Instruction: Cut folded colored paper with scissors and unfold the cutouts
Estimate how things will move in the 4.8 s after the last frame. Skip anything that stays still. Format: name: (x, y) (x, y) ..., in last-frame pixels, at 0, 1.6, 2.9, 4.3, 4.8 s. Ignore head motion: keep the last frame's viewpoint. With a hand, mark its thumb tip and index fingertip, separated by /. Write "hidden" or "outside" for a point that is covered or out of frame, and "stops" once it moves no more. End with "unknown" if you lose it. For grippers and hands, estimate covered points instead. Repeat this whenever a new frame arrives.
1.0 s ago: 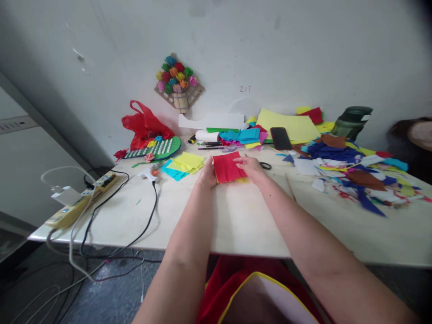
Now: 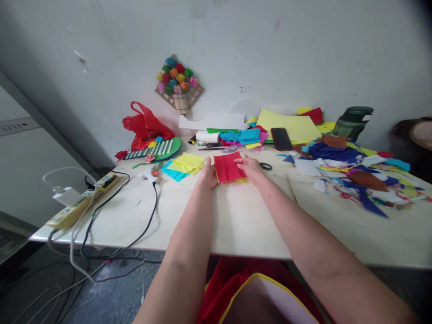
left hand: (210, 157)/(225, 159) (222, 155)/(225, 154) (220, 160)/(222, 158) stops
right hand: (237, 165)/(233, 160) (240, 154)/(234, 160) (241, 162)/(242, 160) (239, 156)/(236, 156) (236, 163)/(237, 161)

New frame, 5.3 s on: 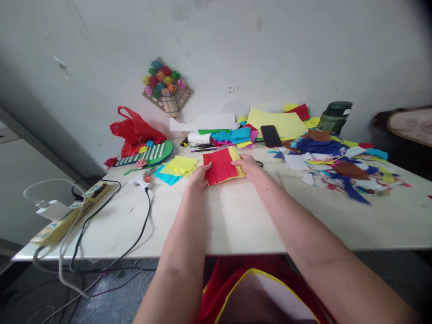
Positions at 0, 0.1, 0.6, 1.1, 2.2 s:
left hand: (214, 163)/(215, 160) (213, 163)/(214, 160) (212, 163)/(213, 162) (212, 163)/(211, 170) (213, 166)/(212, 169)
right hand: (230, 163)/(233, 159) (230, 162)/(233, 158) (229, 164)/(231, 161) (230, 164)/(232, 161) (218, 169)/(215, 163)

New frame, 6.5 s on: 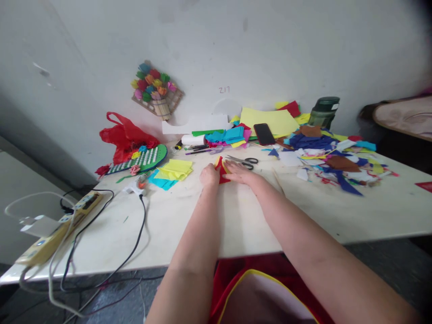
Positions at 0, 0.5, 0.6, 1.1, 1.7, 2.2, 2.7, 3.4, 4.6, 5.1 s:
stack of red and yellow paper squares: (223, 172) (220, 164) (221, 160) (223, 164) (225, 165) (225, 165) (222, 163) (209, 158) (203, 154) (207, 154)
black-handled scissors: (243, 161) (243, 161) (243, 161) (243, 161) (243, 161) (243, 161) (243, 161) (239, 161) (211, 163) (208, 169)
left hand: (219, 167)/(215, 170) (217, 157)/(215, 158) (217, 155)/(215, 154) (220, 158)/(217, 159) (223, 160)/(220, 161) (224, 162)/(221, 162) (219, 161)/(217, 161) (207, 157)/(205, 156) (199, 153)/(198, 154) (203, 154)/(201, 154)
right hand: (223, 175)/(223, 163) (228, 156)/(224, 155) (233, 151)/(223, 156) (225, 155)/(222, 159) (223, 161)/(225, 158) (223, 163)/(225, 158) (229, 154)/(227, 159) (248, 165)/(246, 161) (214, 156)/(221, 159) (209, 164)/(218, 156)

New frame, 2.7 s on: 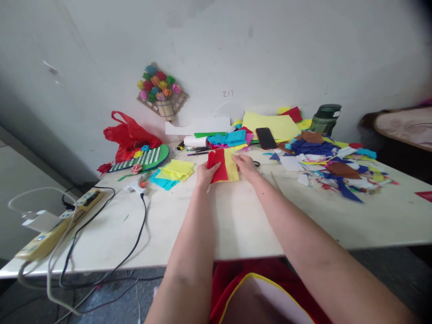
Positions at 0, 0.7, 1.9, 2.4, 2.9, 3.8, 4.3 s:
stack of red and yellow paper squares: (223, 165) (211, 159) (206, 155) (209, 156) (211, 155) (211, 156) (214, 157)
black-handled scissors: (256, 163) (243, 164) (227, 163) (223, 168) (227, 164) stops
left hand: (222, 163)/(219, 163) (209, 158)/(207, 157) (202, 155)/(201, 155) (205, 156)/(204, 156) (205, 154)/(204, 156) (206, 156)/(206, 158) (208, 156)/(208, 161)
right hand: (231, 156)/(229, 161) (249, 168)/(248, 164) (217, 158)/(223, 162) (211, 165)/(220, 158) (215, 164)/(223, 160) (219, 161)/(227, 156) (220, 164)/(227, 156)

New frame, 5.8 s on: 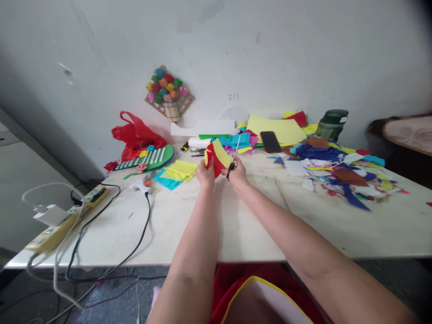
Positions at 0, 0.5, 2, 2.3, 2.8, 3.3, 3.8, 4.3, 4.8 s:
stack of red and yellow paper squares: (217, 157) (215, 159) (205, 158) stops
black-handled scissors: (234, 160) (239, 159) (227, 173) stops
left hand: (211, 158)/(211, 163) (210, 158)/(209, 163) (201, 157)/(199, 156) stops
right hand: (221, 169)/(231, 156) (226, 166)/(235, 157) (224, 179)/(232, 182) (223, 177)/(231, 182) stops

